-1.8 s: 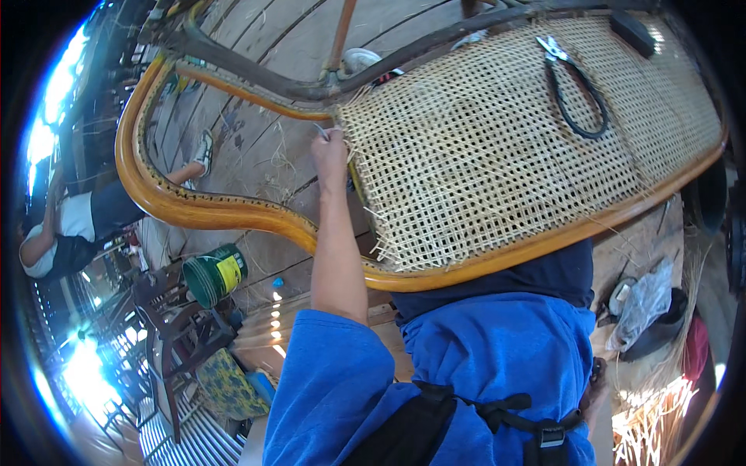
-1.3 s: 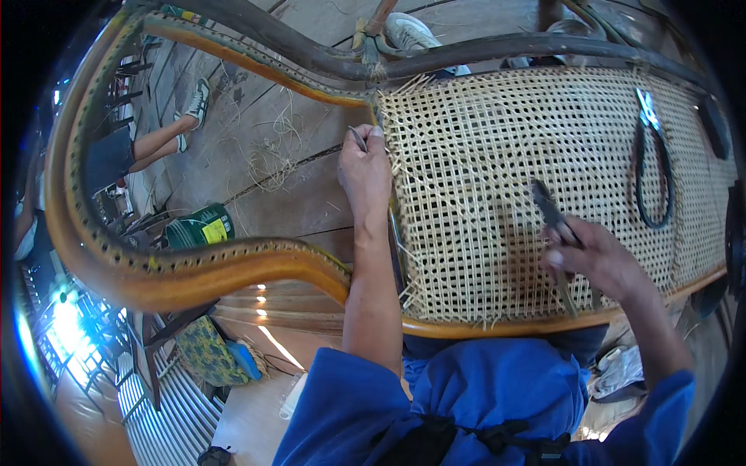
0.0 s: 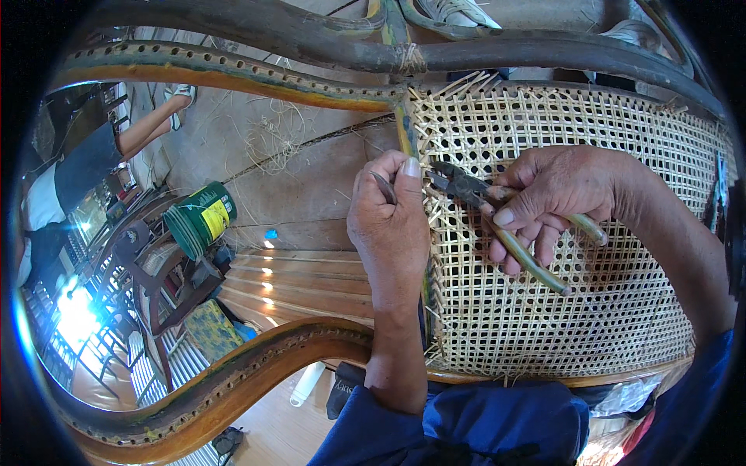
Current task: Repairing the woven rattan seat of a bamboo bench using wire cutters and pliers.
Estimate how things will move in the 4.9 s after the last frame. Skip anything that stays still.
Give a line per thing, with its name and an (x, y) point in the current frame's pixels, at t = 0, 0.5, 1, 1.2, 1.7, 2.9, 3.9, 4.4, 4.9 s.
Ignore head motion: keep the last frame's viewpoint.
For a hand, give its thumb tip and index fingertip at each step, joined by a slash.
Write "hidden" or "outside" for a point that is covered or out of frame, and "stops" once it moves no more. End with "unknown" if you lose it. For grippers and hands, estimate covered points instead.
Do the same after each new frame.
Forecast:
wire cutters with yellow-green handles: (495, 207) (494, 188) (477, 190) (476, 186) (499, 207) hidden hidden hidden hidden
pliers with black looped handle: (717, 198) (717, 198) (717, 198) (717, 198) (717, 198) (710, 206) (700, 207) (627, 377) (602, 378)
small knife with dark handle: (385, 188) (379, 193) (381, 188) (383, 184) (363, 204) (517, 379) (491, 370) (546, 417) (519, 405)
left hand: (407, 165)/(403, 164) (406, 168)/(404, 165) (401, 168)/(402, 165) (406, 175)/(406, 172) (401, 185)/(398, 181) (507, 385)/(514, 373) (535, 352)/(539, 337) (615, 410)/(617, 387) (583, 400)/(584, 388)
right hand: (495, 223)/(495, 231) (486, 201)/(498, 218) (478, 208)/(503, 227) (482, 209)/(501, 212) (515, 249)/(529, 238) (681, 221)/(701, 213) (692, 243)/(707, 203) (599, 395)/(628, 355) (576, 395)/(607, 357)

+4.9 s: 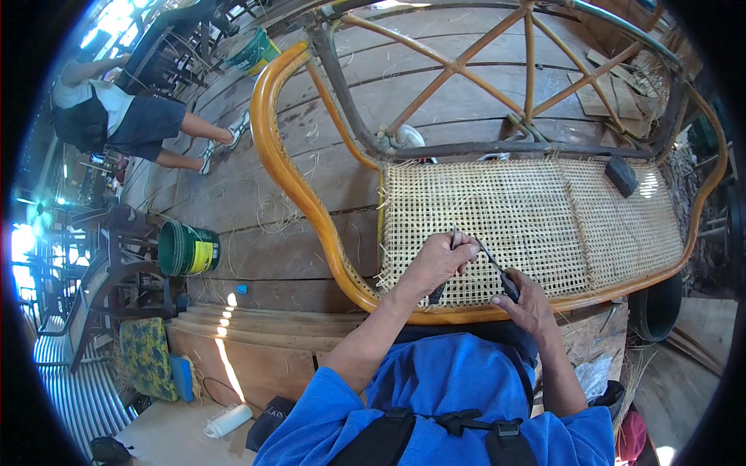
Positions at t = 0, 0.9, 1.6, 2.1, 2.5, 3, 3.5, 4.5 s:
pliers with black looped handle: (506, 283) (555, 326) (556, 318) (557, 326) (562, 316) (407, 161) (466, 190) (525, 409)
small knife with dark handle: (443, 280) (370, 160) (367, 173) (363, 184) (361, 192) (369, 186) (375, 207) (361, 269)
left hand: (475, 245)/(477, 250) (381, 165)/(380, 166) (380, 172)/(378, 172) (384, 174)/(380, 171) (370, 180)/(374, 182) (376, 177)/(382, 194) (371, 184)/(373, 192) (380, 240)/(377, 243)
right hand: (493, 300)/(506, 279) (543, 349)/(550, 350) (545, 341)/(547, 345) (547, 347)/(548, 350) (550, 345)/(564, 331) (413, 187)/(427, 174) (466, 219)/(484, 204) (538, 380)/(539, 380)

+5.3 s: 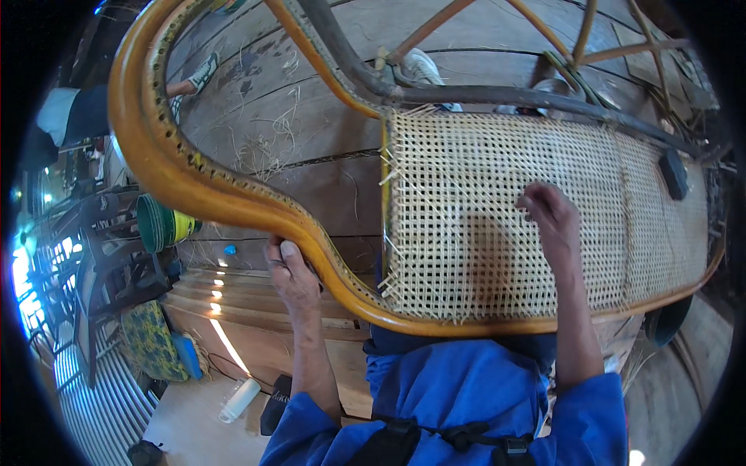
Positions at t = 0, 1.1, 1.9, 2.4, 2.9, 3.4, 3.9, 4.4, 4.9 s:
pliers with black looped handle: hidden hidden hidden hidden (535, 395) (547, 389) (563, 381) (559, 256) (429, 129)
small knife with dark handle: (277, 263) hidden hidden hidden (299, 275) (333, 203) (364, 146) (373, 122) (372, 122)
left hand: (284, 242)/(282, 230) (313, 266)/(301, 242) (312, 262)/(301, 241) (301, 251)/(301, 241) (294, 217)/(280, 218) (352, 126)/(352, 132) (379, 108)/(385, 124) (386, 113)/(383, 139) (385, 111)/(390, 136)
right hand: (528, 200)/(526, 195) (409, 119)/(406, 113) (398, 122)/(400, 116) (470, 133)/(471, 123) (577, 373)/(574, 373) (523, 399)/(525, 396) (567, 391)/(559, 373) (538, 272)/(558, 232) (417, 131)/(434, 134)

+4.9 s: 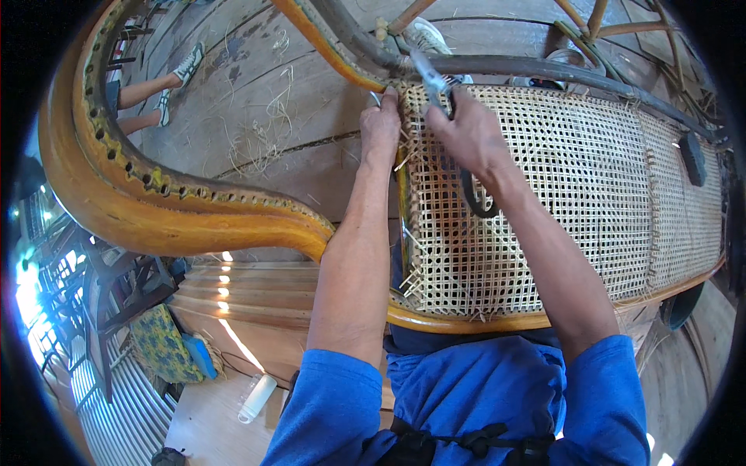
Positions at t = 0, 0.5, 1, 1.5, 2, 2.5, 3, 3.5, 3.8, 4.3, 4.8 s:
pliers with black looped handle: (443, 107) (440, 113) (588, 206) (582, 355) (617, 314) (613, 288) (634, 281) (478, 142) (452, 149) (435, 144) (442, 134)
small knife with dark handle: (375, 101) (374, 104) (360, 101) (372, 146) (366, 142) (389, 89) (389, 107) (387, 114) (354, 163) (397, 123) (400, 120)
left hand: (390, 88)/(396, 116) (389, 90)/(395, 116) (376, 90)/(380, 116) (417, 138)/(392, 136) (401, 129)/(386, 131) (406, 105)/(372, 104) (395, 126)/(375, 126) (401, 122)/(382, 128) (382, 119)/(375, 136) (414, 133)/(395, 134) (416, 124)/(401, 120)
right hand: (431, 111)/(449, 112) (430, 122)/(453, 121) (577, 208)/(582, 190) (573, 351)/(590, 344) (608, 317)/(627, 296) (604, 290)/(621, 271) (637, 281)/(625, 261) (499, 152)/(503, 146) (468, 162)/(474, 143) (446, 162)/(457, 141) (449, 154)/(462, 135)

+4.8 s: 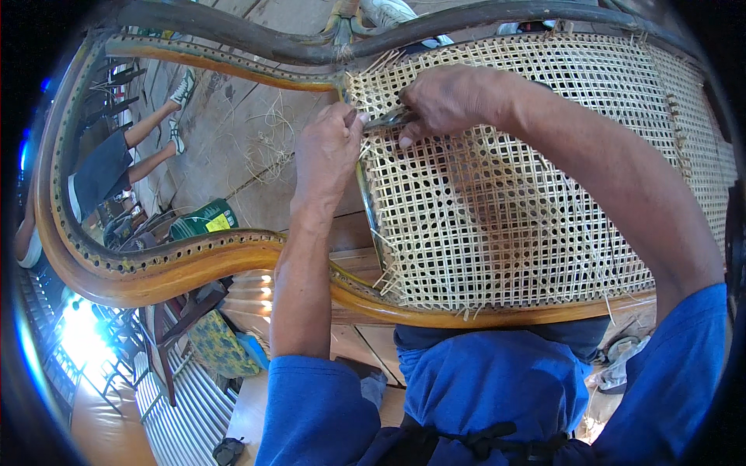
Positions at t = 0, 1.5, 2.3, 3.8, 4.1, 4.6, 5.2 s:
pliers with black looped handle: (402, 118) (476, 109) (476, 115) (659, 208) (596, 360) (586, 342) hidden
small knife with dark handle: (350, 118) hidden hidden (317, 221) (441, 275) (537, 241) (503, 352)
loose rattan strand: (589, 268) (589, 268) (589, 268) (589, 268) (589, 268) (609, 296) (619, 336)
left hand: (365, 117)/(353, 116) (344, 91)/(339, 87) (339, 76)/(337, 71) (310, 157)/(322, 158) (473, 274)/(469, 268) (570, 248)/(574, 243) (538, 357)/(531, 344)
right hand: (405, 141)/(425, 113) (474, 138)/(501, 114) (481, 136)/(503, 115) (646, 191)/(652, 162) (587, 373)/(610, 354) (563, 364)/(581, 349) (591, 306)/(580, 306)

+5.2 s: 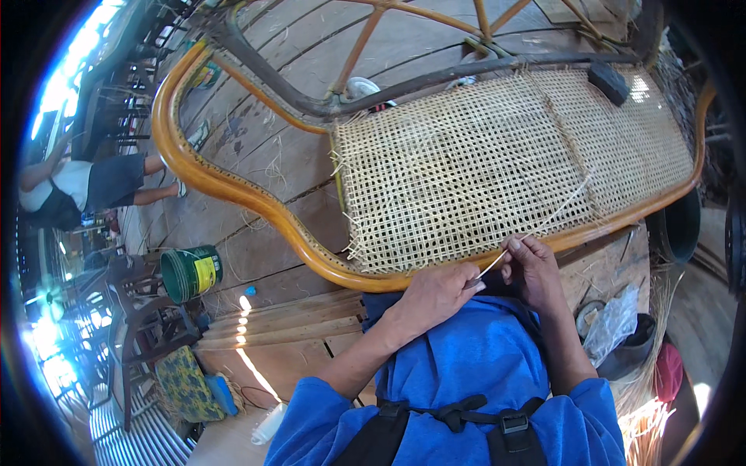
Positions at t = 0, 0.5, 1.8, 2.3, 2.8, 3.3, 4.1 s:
small knife with dark handle: (449, 289) (401, 281) (364, 281) (370, 288) (523, 287) (493, 280) (419, 185)
loose rattan strand: (534, 231) (487, 231) (375, 254) (488, 245) (536, 252) (558, 244) hidden
left hand: (482, 288)/(471, 277) (428, 271)/(425, 273) (379, 277)/(377, 277) (377, 253)/(375, 254) (541, 291)/(534, 291) (514, 280)/(500, 280) (433, 184)/(427, 203)
right hand: (514, 240)/(506, 245) (517, 189)/(515, 197) (598, 226)/(587, 217) (586, 261)/(578, 269) (597, 260)/(588, 261) (662, 246)/(656, 238) (617, 85)/(621, 67)

